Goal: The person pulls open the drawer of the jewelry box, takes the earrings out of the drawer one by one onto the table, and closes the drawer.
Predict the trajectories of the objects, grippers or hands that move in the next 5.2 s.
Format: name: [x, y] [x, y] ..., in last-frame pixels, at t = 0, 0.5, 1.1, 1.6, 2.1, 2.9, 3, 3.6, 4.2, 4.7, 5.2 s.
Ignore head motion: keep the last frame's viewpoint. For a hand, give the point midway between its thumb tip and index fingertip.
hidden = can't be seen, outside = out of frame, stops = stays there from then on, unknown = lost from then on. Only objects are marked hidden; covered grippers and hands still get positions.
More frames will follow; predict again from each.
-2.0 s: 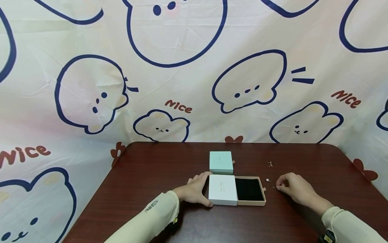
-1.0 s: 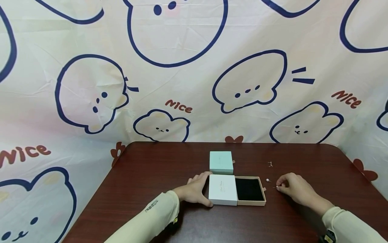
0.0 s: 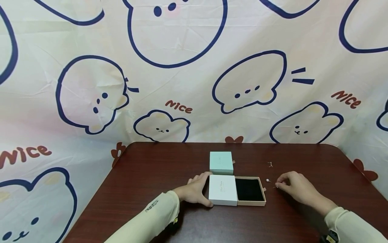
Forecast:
right hand: [272, 185] [269, 187] [265, 188] [261, 190] [259, 190] stops

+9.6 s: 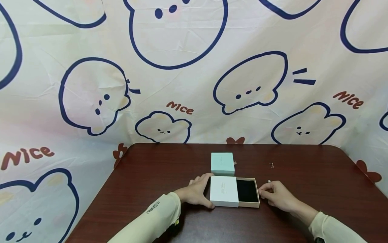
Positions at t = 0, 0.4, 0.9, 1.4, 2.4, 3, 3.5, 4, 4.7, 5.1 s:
right hand: [254, 195] [253, 194] [252, 195] [250, 195] [249, 195] [247, 194] [246, 194] [245, 194] stops

